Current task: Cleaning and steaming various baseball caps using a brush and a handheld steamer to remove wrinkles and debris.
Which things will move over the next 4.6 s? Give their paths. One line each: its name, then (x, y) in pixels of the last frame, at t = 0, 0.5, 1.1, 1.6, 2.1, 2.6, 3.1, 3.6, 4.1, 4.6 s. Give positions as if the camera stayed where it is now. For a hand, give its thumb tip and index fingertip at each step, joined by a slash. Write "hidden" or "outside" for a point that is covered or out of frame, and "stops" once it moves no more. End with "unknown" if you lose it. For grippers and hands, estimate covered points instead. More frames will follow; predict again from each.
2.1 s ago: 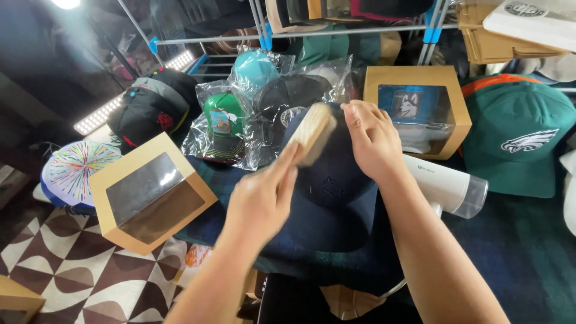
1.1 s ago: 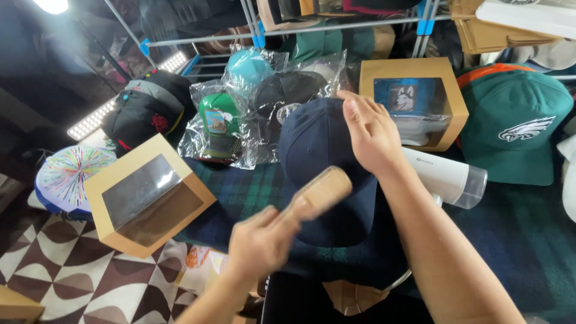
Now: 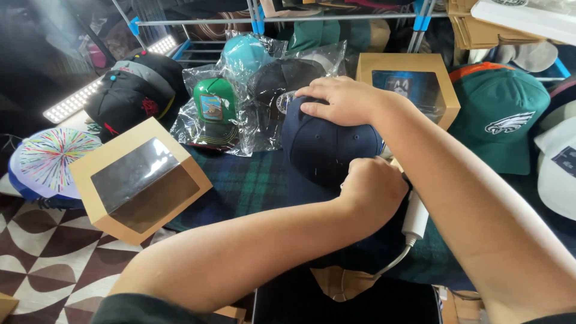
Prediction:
wooden cleaning brush: (392, 162) (235, 182) (295, 211) (378, 167) (317, 231) (268, 154) (345, 120) (393, 111) (362, 64) (304, 81)
left hand: (379, 188)/(378, 190) (226, 207)/(231, 197) (296, 245)/(287, 221) (365, 183)/(370, 179) (277, 240)/(306, 233) (261, 191)/(259, 171) (321, 142)/(324, 131) (374, 112)/(385, 109) (342, 76)/(355, 71) (284, 103)/(288, 85)
right hand: (299, 105)/(300, 92) (302, 103)/(296, 90) (305, 103)/(298, 91) (304, 100)/(301, 91) (308, 101)/(299, 91) (361, 61)/(341, 72) (390, 113)/(374, 93) (388, 132)/(379, 123) (389, 113)/(373, 96) (388, 112)/(370, 98)

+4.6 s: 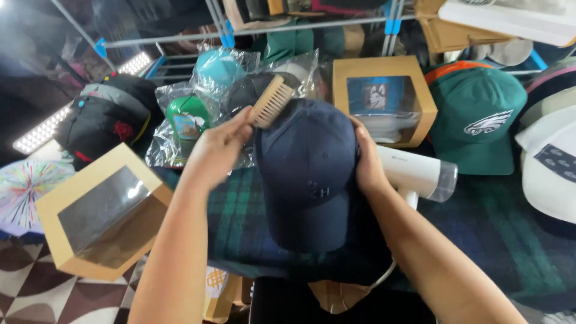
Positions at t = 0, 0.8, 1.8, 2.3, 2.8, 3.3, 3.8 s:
wooden cleaning brush: (266, 106) (243, 108) (361, 97) (352, 93) (245, 130) (240, 166) (249, 186)
left hand: (247, 132)/(251, 111) (238, 146)/(238, 121) (333, 109)/(336, 104) (334, 101)/(322, 85) (231, 153)/(236, 137) (246, 201)/(238, 177) (247, 218)/(239, 196)
right hand: (359, 130)/(341, 114) (361, 127)/(342, 113) (398, 118)/(369, 104) (414, 118)/(374, 103) (360, 123)/(342, 108) (360, 127)/(343, 113) (359, 127)/(342, 114)

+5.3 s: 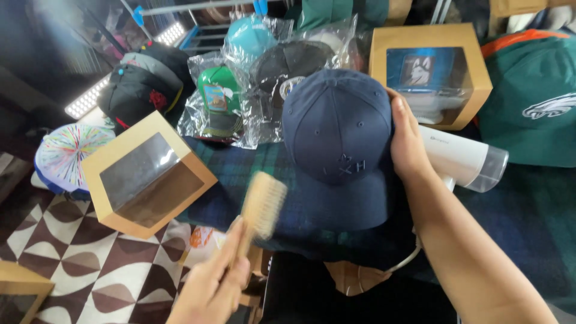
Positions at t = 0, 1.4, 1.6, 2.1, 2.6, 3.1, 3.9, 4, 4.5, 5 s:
wooden cleaning brush: (258, 214) hidden (263, 161) stops
white handheld steamer: (457, 159) (468, 96) (427, 84) (420, 59) (414, 61) (409, 46) (433, 79) (424, 69) (448, 183) (469, 149)
navy baseball cap: (339, 147) (324, 156) (334, 163) (333, 155) (340, 154) (337, 154) (333, 155) (336, 157) (333, 152) (334, 150)
left hand: (246, 262)/(243, 221) (286, 122)/(282, 97) (323, 88)/(333, 70) (327, 70)/(349, 65) (333, 73)/(356, 63) (326, 67)/(351, 67) (325, 68)/(348, 65) stops
right hand: (398, 97)/(381, 85) (452, 170)/(482, 132) (426, 161)/(474, 96) (425, 135)/(458, 63) (422, 127)/(447, 56) (421, 130)/(447, 55) (441, 163)/(477, 91) (429, 160)/(476, 102) (416, 223)/(451, 190) (436, 210)/(479, 206)

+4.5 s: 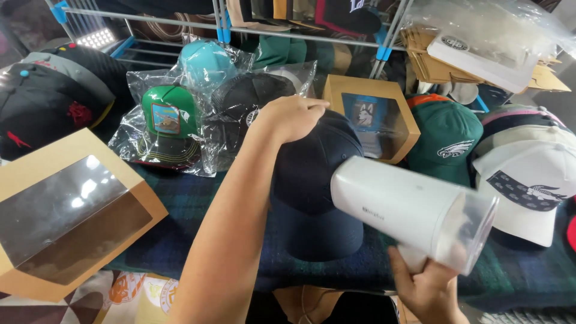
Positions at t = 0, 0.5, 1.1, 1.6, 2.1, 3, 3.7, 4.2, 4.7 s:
white handheld steamer: (412, 213) (420, 184) (421, 149) (409, 98) (402, 91) (263, 61) (207, 93) (204, 108) (227, 88)
left hand: (315, 105)/(328, 105) (317, 105)/(329, 104) (309, 100)/(307, 111) (303, 99)/(301, 117) (264, 117)/(284, 111) (268, 154)/(274, 124) (269, 166)/(278, 141) (268, 170)/(274, 146) (257, 164)/(276, 139)
right hand: (393, 250)/(419, 220) (402, 237)/(434, 231) (420, 192)/(435, 180) (426, 145)/(440, 118) (424, 121)/(428, 99) (303, 64)/(294, 28) (248, 90)/(217, 70) (258, 98)/(218, 73) (286, 81)/(245, 55)

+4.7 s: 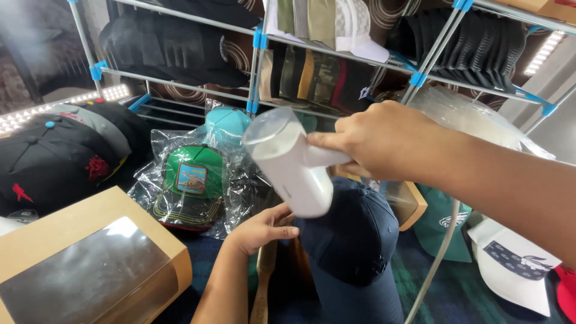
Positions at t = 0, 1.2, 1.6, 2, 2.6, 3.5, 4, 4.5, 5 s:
white handheld steamer: (290, 163) (344, 147) (345, 138) (368, 138) (408, 155) (397, 153) (443, 180) (447, 187) (430, 186)
left hand: (298, 232)/(310, 206) (304, 231)/(304, 194) (304, 234)/(306, 194) (305, 236)/(305, 193) (304, 238)/(304, 194) (303, 239)/(304, 195) (308, 243)/(305, 195) (304, 239)/(305, 195) (308, 223)/(310, 192)
right hand: (348, 163)/(309, 137) (388, 167)/(374, 125) (381, 161)/(373, 122) (400, 160)/(399, 126) (442, 185)/(444, 154) (436, 188)/(434, 145) (477, 214)/(479, 170) (480, 231)/(480, 180) (475, 246)/(473, 191)

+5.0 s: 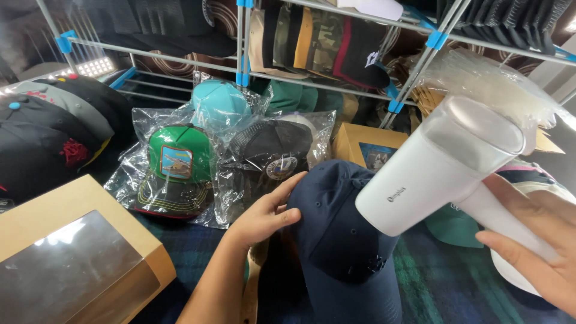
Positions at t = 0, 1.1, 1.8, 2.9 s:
white handheld steamer: (441, 168) (391, 175) (384, 220) (465, 255)
navy baseball cap: (345, 238) (348, 252) (343, 261) (343, 236)
right hand: (490, 239)/(493, 175) (453, 239)/(446, 178) (450, 268)/(440, 230) (447, 308)/outside

